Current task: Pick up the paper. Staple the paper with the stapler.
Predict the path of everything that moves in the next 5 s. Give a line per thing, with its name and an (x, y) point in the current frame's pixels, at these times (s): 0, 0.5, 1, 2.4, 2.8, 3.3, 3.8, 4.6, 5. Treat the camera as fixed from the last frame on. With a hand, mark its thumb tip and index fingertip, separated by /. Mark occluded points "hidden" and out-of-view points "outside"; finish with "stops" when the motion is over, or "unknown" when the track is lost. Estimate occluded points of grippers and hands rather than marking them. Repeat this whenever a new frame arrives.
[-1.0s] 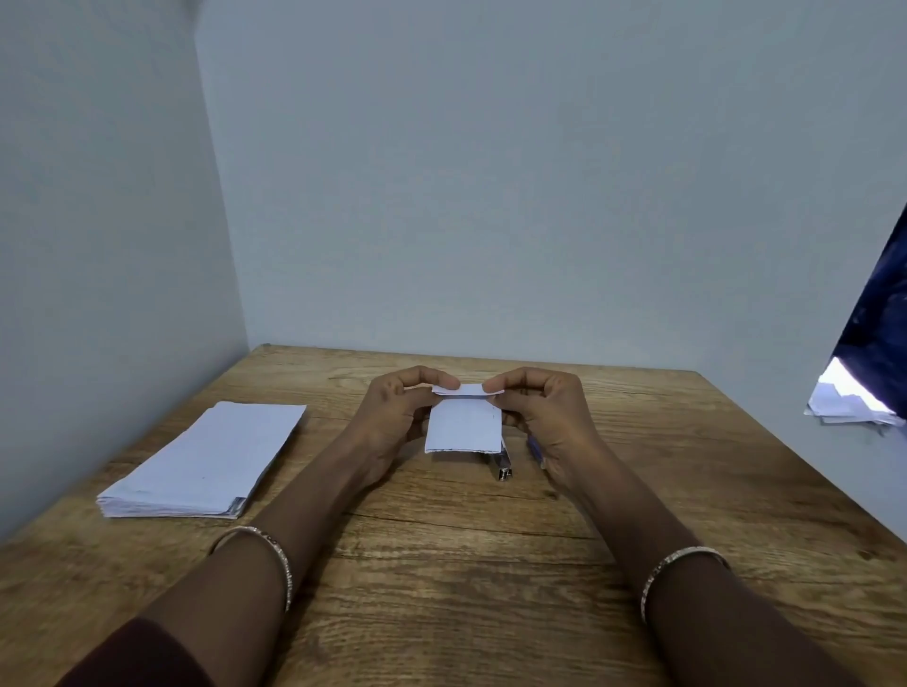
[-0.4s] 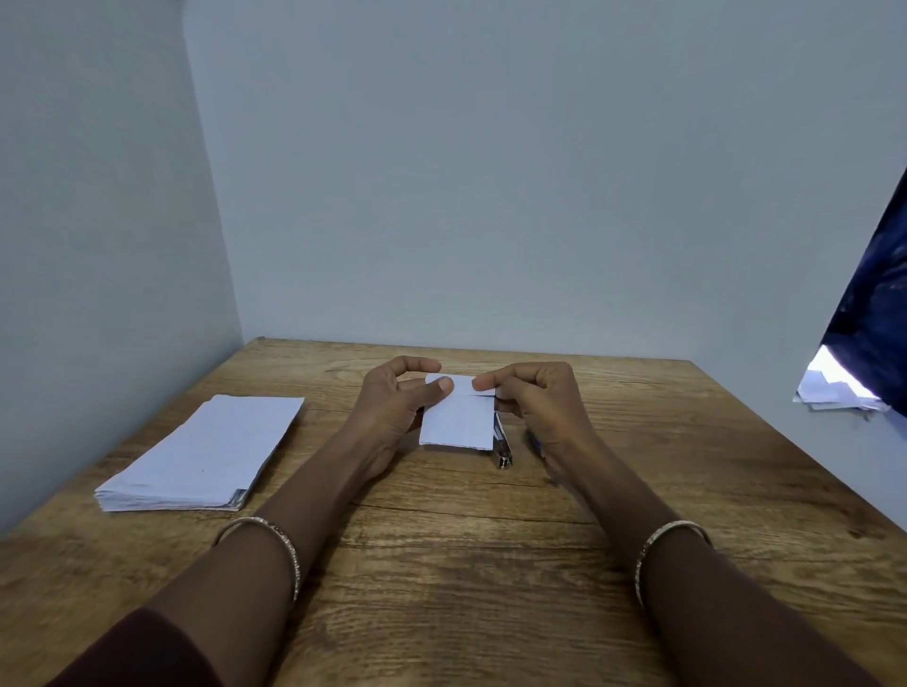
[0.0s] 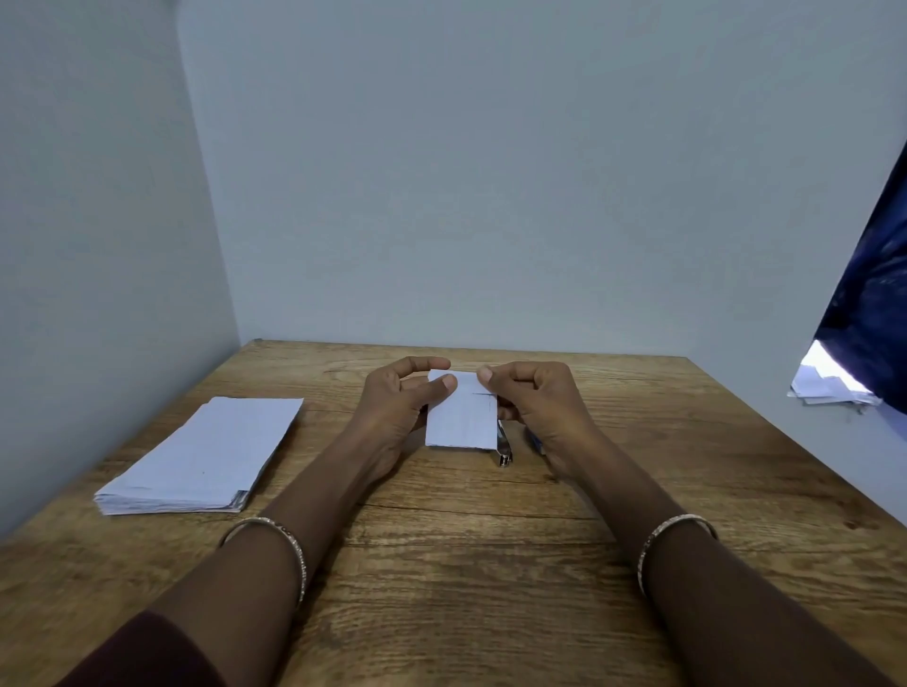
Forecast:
small folded white paper: (462, 411) (469, 416) (478, 417) (435, 346) (438, 342) (446, 337) (453, 343) (444, 341) (444, 341)
metal stapler with blue tip: (502, 442) (502, 442) (502, 442) (481, 414) (477, 397) (470, 407) stops
left hand: (457, 380)/(449, 366) (466, 376)/(465, 388) (458, 375)/(467, 395) (432, 367)/(420, 373) (433, 372)/(429, 379) (437, 372)/(435, 377) (443, 378)/(444, 383) (437, 372)/(430, 374) (446, 381)/(438, 375)
right hand: (482, 370)/(479, 380) (478, 371)/(478, 379) (483, 373)/(485, 383) (458, 412)/(496, 418) (470, 400)/(477, 404) (462, 394)/(460, 378) (463, 395)/(461, 385) (472, 384)/(460, 379) (467, 387)/(461, 379)

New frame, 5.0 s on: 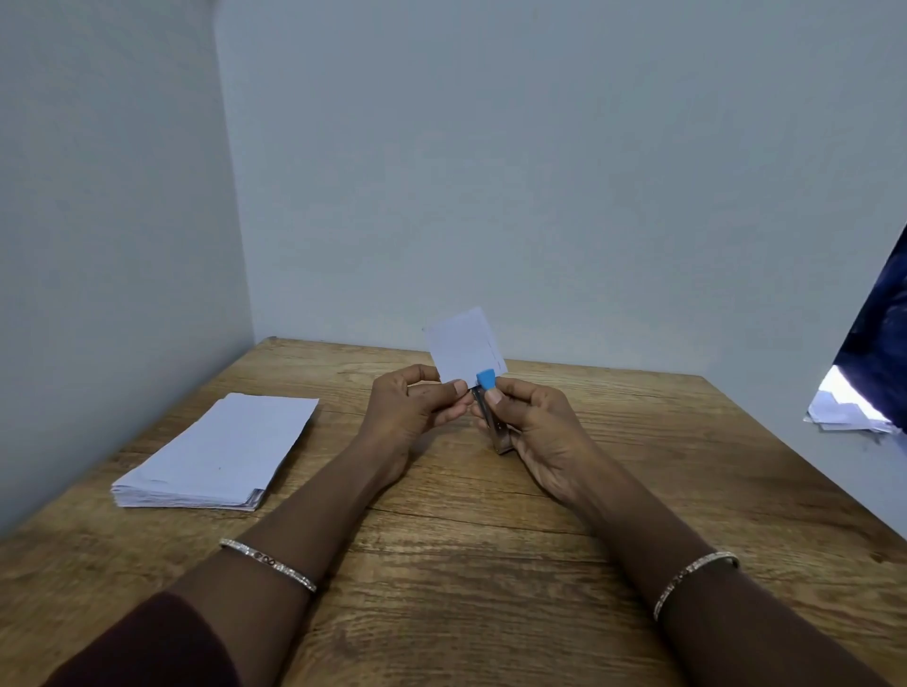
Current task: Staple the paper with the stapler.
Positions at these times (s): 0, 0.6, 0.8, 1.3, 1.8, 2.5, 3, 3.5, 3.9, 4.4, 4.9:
small folded white paper: (465, 348) (472, 351) (470, 353) (463, 352) (465, 354) (457, 351) (453, 352) (468, 375) (478, 392) (476, 402) (470, 384)
metal stapler with blue tip: (493, 415) (497, 416) (499, 418) (499, 414) (499, 415) (509, 407) (499, 426) (506, 446) stops
left hand: (464, 388)/(456, 382) (469, 390)/(463, 387) (469, 394)/(464, 389) (458, 386)/(454, 381) (464, 389)/(458, 383) (458, 386)/(438, 366) (445, 377)/(423, 345) (461, 390)/(472, 372) (471, 366)/(470, 380) (470, 370)/(466, 372) (415, 374)/(444, 356)
right hand: (485, 396)/(478, 388) (486, 398)/(479, 391) (485, 400)/(478, 395) (490, 394)/(480, 388) (490, 396)/(481, 389) (490, 384)/(497, 380) (485, 420)/(499, 408) (489, 387)/(486, 370) (489, 372)/(485, 378) (499, 372)/(486, 373) (493, 380)/(489, 376)

